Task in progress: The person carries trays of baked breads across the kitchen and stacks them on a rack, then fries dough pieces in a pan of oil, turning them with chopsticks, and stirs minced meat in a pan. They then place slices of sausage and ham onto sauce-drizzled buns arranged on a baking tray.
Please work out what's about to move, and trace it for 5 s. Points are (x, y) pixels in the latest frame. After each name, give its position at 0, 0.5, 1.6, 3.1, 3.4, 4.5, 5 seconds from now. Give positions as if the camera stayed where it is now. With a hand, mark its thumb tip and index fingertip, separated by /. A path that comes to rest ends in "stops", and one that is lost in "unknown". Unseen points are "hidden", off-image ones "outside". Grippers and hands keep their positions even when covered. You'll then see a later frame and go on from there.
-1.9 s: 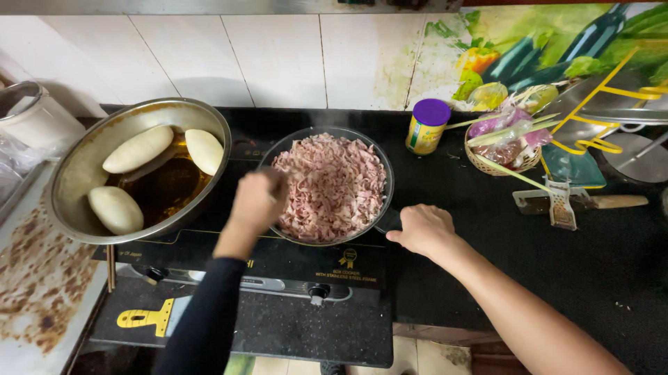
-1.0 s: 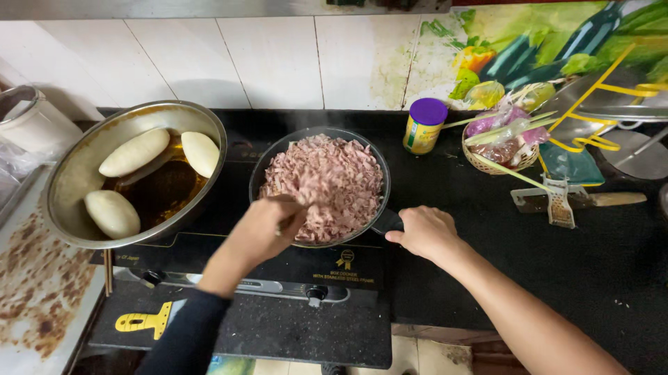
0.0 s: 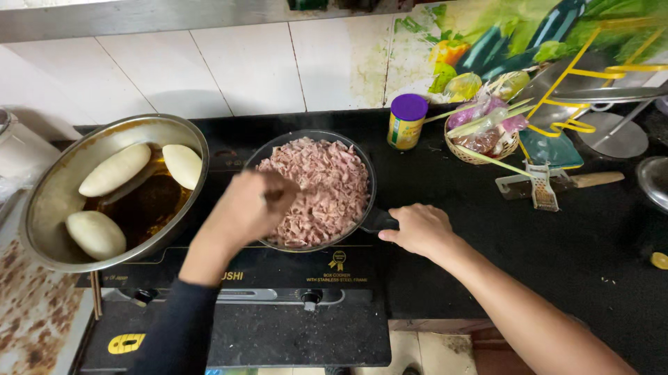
pair of wooden chopsticks: (284, 194) (293, 192) (313, 191) (305, 246) (291, 194) (313, 238) (321, 224)
left hand: (283, 193)/(292, 199) (294, 191)/(300, 193) (322, 189)/(321, 196) (319, 239)/(310, 246) (302, 186)/(300, 189) (324, 233)/(324, 234) (328, 216)/(331, 215)
right hand: (381, 236)/(392, 211) (381, 237)/(389, 213) (380, 237)/(389, 213) (379, 237)/(390, 217) (379, 237)/(389, 215) (378, 234)/(397, 223) (385, 237)/(397, 226)

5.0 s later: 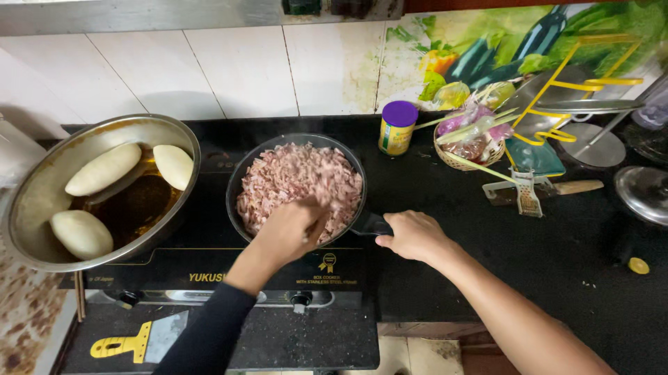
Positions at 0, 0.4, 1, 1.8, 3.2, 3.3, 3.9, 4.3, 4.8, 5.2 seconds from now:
pair of wooden chopsticks: (314, 225) (274, 249) (284, 233) (249, 194) (269, 231) (286, 250) (275, 245) (248, 194) (243, 231) (266, 223)
left hand: (322, 217)/(324, 216) (292, 242)/(288, 246) (297, 234)/(299, 245) (257, 190)/(266, 190) (279, 233)/(278, 238) (297, 248)/(297, 254) (281, 239)/(284, 243) (261, 190)/(255, 198) (254, 231)/(250, 234) (275, 218)/(272, 225)
right hand: (377, 240)/(389, 229) (374, 240)/(386, 227) (377, 240)/(385, 222) (369, 236)/(385, 216) (370, 241)/(384, 230) stops

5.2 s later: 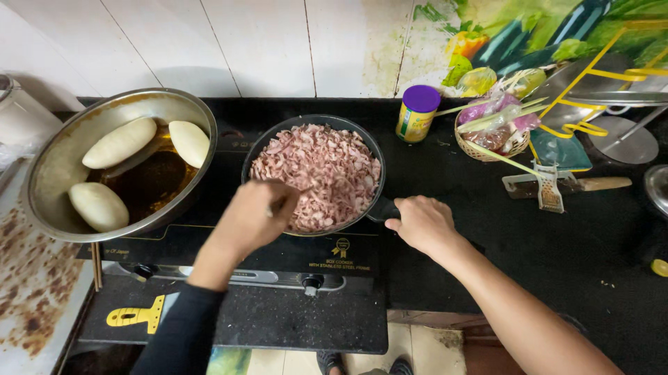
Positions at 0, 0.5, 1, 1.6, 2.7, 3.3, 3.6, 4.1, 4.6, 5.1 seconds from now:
pair of wooden chopsticks: (284, 201) (297, 188) (293, 150) (307, 196) (288, 220) (330, 219) (280, 196) (321, 267) (326, 309) (404, 324)
left hand: (293, 196)/(290, 203) (309, 181)/(306, 188) (301, 148)/(301, 150) (322, 208)/(316, 220) (299, 218)/(305, 221) (331, 201)/(331, 206) (290, 182)/(293, 181) (309, 269)/(311, 251) (294, 291)/(295, 270) (364, 355)/(367, 327)
right hand: (387, 224)/(399, 212) (384, 224)/(397, 212) (384, 224)/(397, 213) (387, 228)/(398, 210) (384, 224)/(396, 209) (380, 222)/(392, 207) (379, 221)/(390, 205) (380, 221)/(390, 204) (384, 223)/(388, 191) (408, 214)/(416, 192)

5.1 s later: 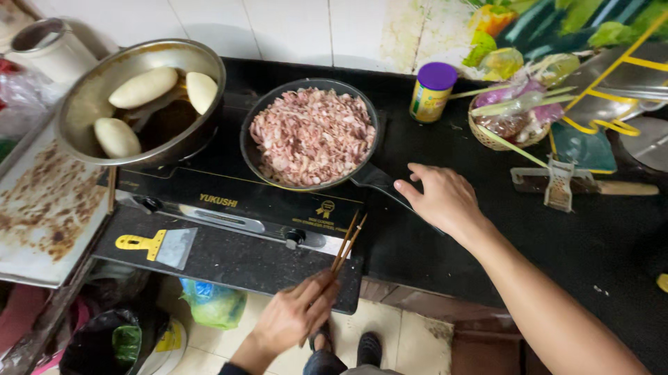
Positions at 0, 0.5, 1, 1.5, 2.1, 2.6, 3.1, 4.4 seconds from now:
pair of wooden chopsticks: (340, 258) (352, 217) (365, 190) stops
left hand: (330, 307)/(337, 282) (339, 260)/(352, 229) (129, 360)/(118, 319) unknown
right hand: (398, 185)/(413, 167) (429, 187)/(440, 175) (190, 234)/(192, 216) outside unknown

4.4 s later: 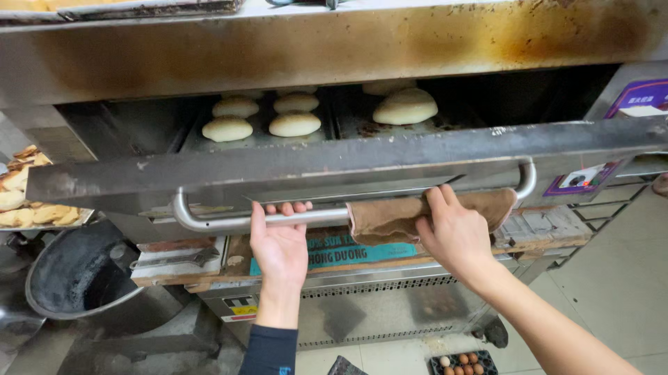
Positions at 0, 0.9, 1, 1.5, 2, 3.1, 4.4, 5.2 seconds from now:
steel oven door: (350, 182) (344, 144) (343, 144) (345, 165) hidden hidden hidden hidden
left hand: (254, 205)/(271, 213) (243, 133)/(260, 137) (245, 132)/(263, 136) (385, 199)/(391, 200) outside unknown
right hand: (421, 216)/(432, 201) (411, 142)/(418, 128) (410, 143)/(414, 124) (643, 271)/(640, 267) unknown

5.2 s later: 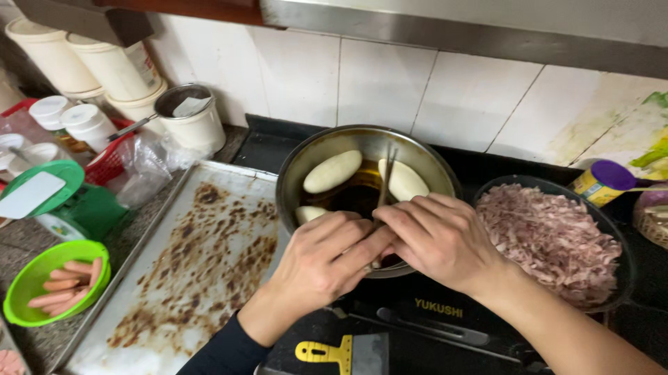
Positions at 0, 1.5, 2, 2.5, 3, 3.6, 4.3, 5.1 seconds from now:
single wooden chopstick: (382, 198) (372, 180) (372, 173) (372, 175) (370, 173) (370, 171) (370, 172) (365, 156)
single wooden chopstick: (387, 193) (450, 173) (452, 169) (451, 176) (456, 169) (443, 176) (445, 172) (444, 161)
oval dough piece: (405, 181) (404, 185) (403, 184) (401, 189) (400, 189) (393, 189) stops
left hand: (377, 260)/(391, 230) (375, 184)/(372, 178) (366, 173)/(364, 167) (366, 175)/(364, 171) (363, 171)/(359, 167) (363, 168)/(361, 164) (360, 172)/(355, 169) (357, 162)/(356, 152)
right hand: (389, 234)/(384, 209) (460, 168)/(461, 167) (466, 162)/(463, 162) (459, 164)/(459, 165) (471, 161)/(468, 161) (448, 167)/(447, 170) (450, 162)/(447, 164) (458, 159)/(453, 158)

